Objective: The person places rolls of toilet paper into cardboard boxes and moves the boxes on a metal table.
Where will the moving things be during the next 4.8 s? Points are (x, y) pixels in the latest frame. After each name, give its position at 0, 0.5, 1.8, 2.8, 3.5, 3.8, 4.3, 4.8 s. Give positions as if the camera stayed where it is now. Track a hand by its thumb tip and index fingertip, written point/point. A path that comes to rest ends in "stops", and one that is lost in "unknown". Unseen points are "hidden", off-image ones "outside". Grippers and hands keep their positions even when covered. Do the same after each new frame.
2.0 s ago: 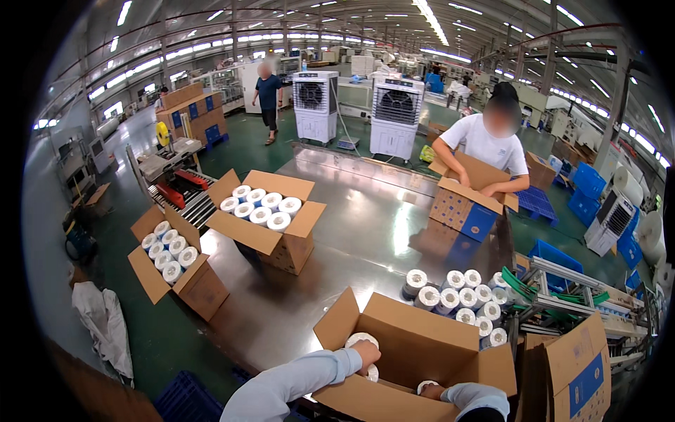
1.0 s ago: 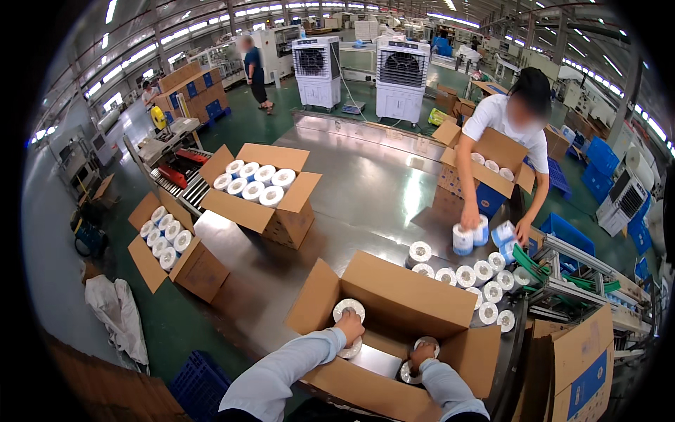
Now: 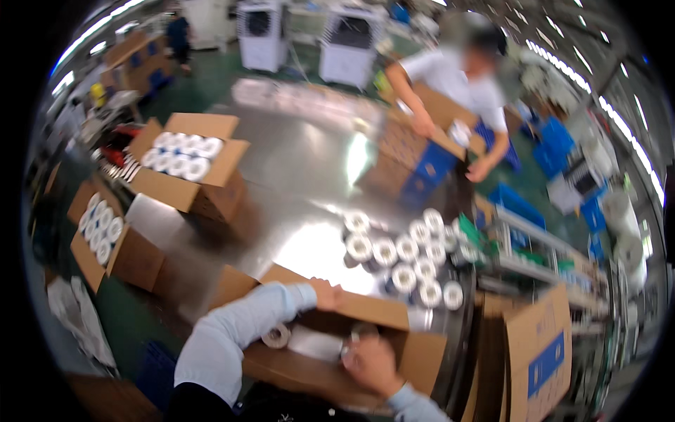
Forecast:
pair of toilet paper rolls: (371, 250) (371, 250) (345, 306) (314, 319) (306, 327) stops
pair of toilet paper rolls: (441, 294) (437, 290) (469, 253) (343, 334) (334, 336) stops
left hand: (344, 301)/(335, 289) (343, 282)/(340, 277) (339, 300)/(342, 294) (314, 333)/(319, 326) (314, 246)/(298, 192) (151, 60)/(136, 38) (310, 294)/(313, 279) (315, 273)/(307, 272)
right hand: (360, 351)/(363, 341) (420, 291)/(419, 279) (461, 311)/(469, 294) (325, 348)/(325, 337) (316, 376)/(315, 359) (311, 379)/(309, 362) (309, 385)/(312, 373) (407, 283)/(408, 280)

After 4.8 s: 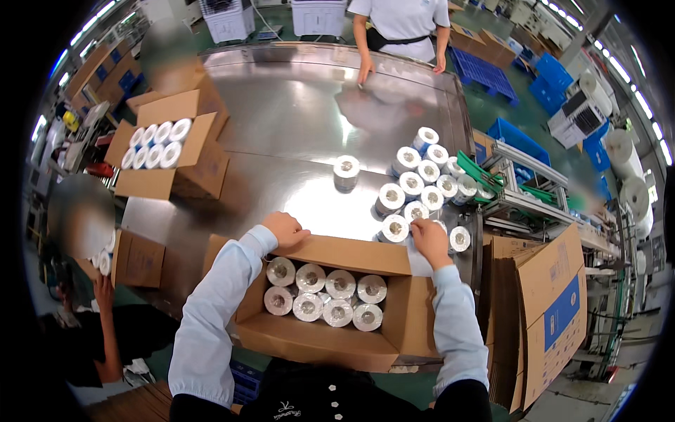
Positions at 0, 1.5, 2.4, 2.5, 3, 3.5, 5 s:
pair of toilet paper rolls: (392, 213) (335, 156) (276, 286) (277, 284) (270, 283) stops
pair of toilet paper rolls: (425, 222) hidden (372, 300) (373, 304) (379, 305) stops
pair of toilet paper rolls: hidden hidden (414, 191) (414, 191) (414, 191) (411, 195) (305, 295)
pair of toilet paper rolls: hidden hidden (444, 237) (444, 237) (444, 237) (443, 232) (341, 305)
left hand: (305, 234)/(298, 234) (297, 164)/(303, 152) (278, 298)/(279, 290) (290, 280)/(291, 272) (408, 207)/(404, 198) (418, 201)/(416, 192) (314, 310)/(327, 288)
right hand: (406, 233)/(407, 229) (445, 199)/(448, 192) (374, 308)/(371, 297) (386, 287)/(386, 278) (440, 242)/(452, 237) (437, 234)/(446, 231) (357, 285)/(359, 276)

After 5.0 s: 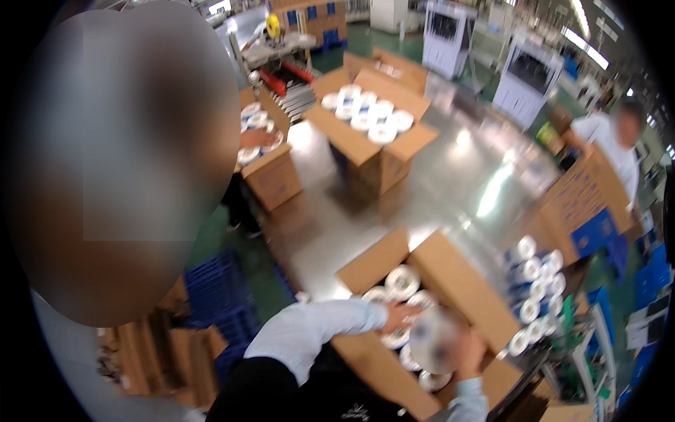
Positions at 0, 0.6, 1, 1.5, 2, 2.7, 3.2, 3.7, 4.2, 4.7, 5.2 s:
left hand: (395, 334)/(419, 327) (389, 332)/(420, 326) (386, 330)/(416, 324) (381, 332)/(412, 325) unknown
right hand: (453, 341)/(459, 336) (489, 355)/(494, 356) (572, 409)/(570, 403) (389, 252)/(420, 189) (504, 333)/(504, 336) (505, 336)/(510, 335) (505, 334)/(511, 331) (503, 340)/(511, 337) (504, 334)/(510, 331) (499, 337)/(509, 333) (495, 339)/(502, 336)

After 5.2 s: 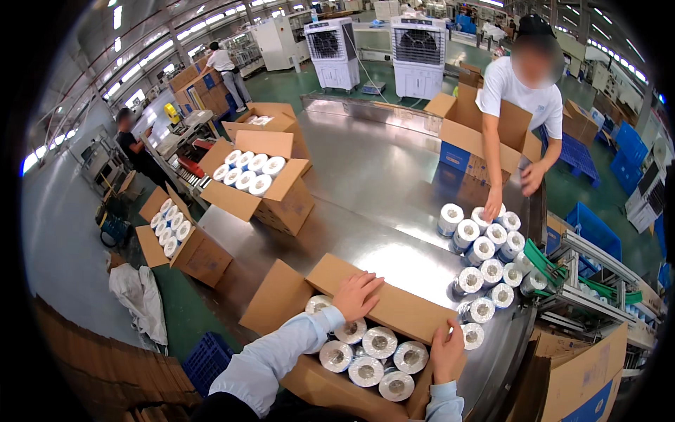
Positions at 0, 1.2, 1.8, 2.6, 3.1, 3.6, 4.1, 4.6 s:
pair of toilet paper rolls: hidden (450, 251) (308, 321) (313, 314) stops
pair of toilet paper rolls: (490, 303) (485, 309) (410, 378) (406, 367) stops
pair of toilet paper rolls: hidden hidden hidden (492, 259) (475, 258) (435, 247) (351, 333) (352, 336)
pair of toilet paper rolls: hidden hidden hidden (477, 318) (471, 321) (468, 330) (468, 323) (462, 336)
left hand: (373, 296)/(375, 284) (440, 249)/(443, 237) (289, 332)/(303, 321) (456, 278)/(468, 266) (475, 269)/(480, 259) (401, 254)/(409, 236) (317, 350)/(331, 345) (328, 355)/(343, 348)
right hand: (438, 331)/(447, 323) (481, 307)/(490, 303) (407, 394)/(408, 376) (471, 337)/(477, 325) (470, 331)/(469, 324) (466, 346)/(467, 333) (464, 334)/(464, 322) (458, 352)/(461, 340)

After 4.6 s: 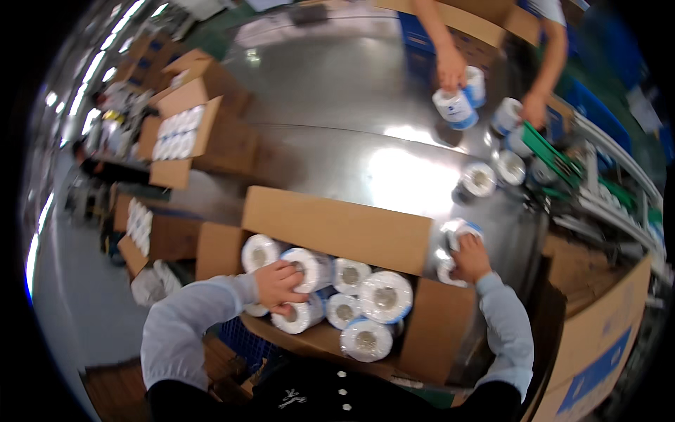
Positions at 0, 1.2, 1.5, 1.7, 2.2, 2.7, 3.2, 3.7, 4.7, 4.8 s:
cardboard box full of rolls: (153, 232) (153, 232) (153, 232) (153, 232) (150, 216) (148, 219) (151, 211) (155, 203) (161, 194) (160, 192)
cardboard box full of rolls: (195, 137) (195, 137) (195, 137) (195, 137) (195, 137) (179, 138) stops
left hand: (290, 308)/(304, 298) (312, 306)/(320, 291) (221, 276)/(222, 260) (177, 254)/(170, 239) (160, 231)/(154, 235) (163, 236)/(151, 240) (165, 227)/(152, 230) (170, 210)/(159, 216) (178, 204)/(165, 207) (177, 204)/(165, 206)
right hand: (455, 272)/(457, 256) (370, 325)/(365, 300) (380, 286)/(385, 265) (350, 260)/(355, 239) (217, 139)/(227, 124) (190, 165)/(198, 165) (233, 203)/(239, 177) (175, 229)/(165, 205) (139, 244)/(128, 234) (150, 243)/(142, 230)

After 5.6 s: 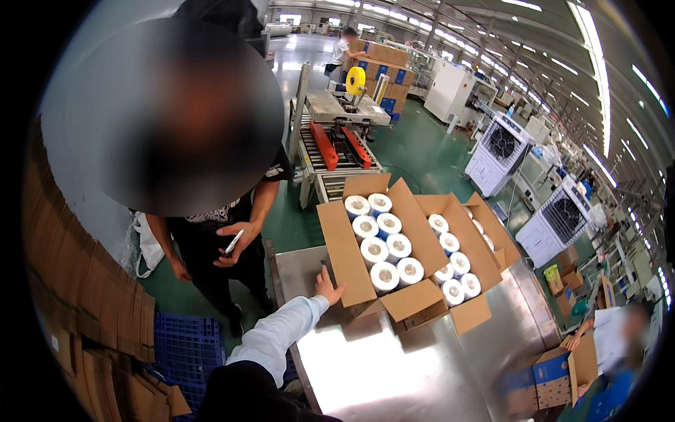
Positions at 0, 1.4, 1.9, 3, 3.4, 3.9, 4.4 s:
open cardboard box: hidden (409, 363) (429, 352) (418, 346) (419, 328) (432, 334) (435, 347)
cardboard box full of rolls: (382, 248) (401, 239) (424, 236) (419, 217) (443, 224) (438, 227) (438, 227)
left hand: (346, 283)/(326, 266) (380, 261)/(377, 268) (426, 239)/(412, 246) (437, 237)/(421, 240) (462, 251)/(444, 251) (369, 254)/(368, 249) (381, 282)/(378, 292)
right hand: outside (449, 366)/(460, 365) (454, 361)/(451, 366) (466, 380)/(460, 371) (470, 334)/(455, 332) (482, 353)/(471, 351) (483, 377)/(471, 375)

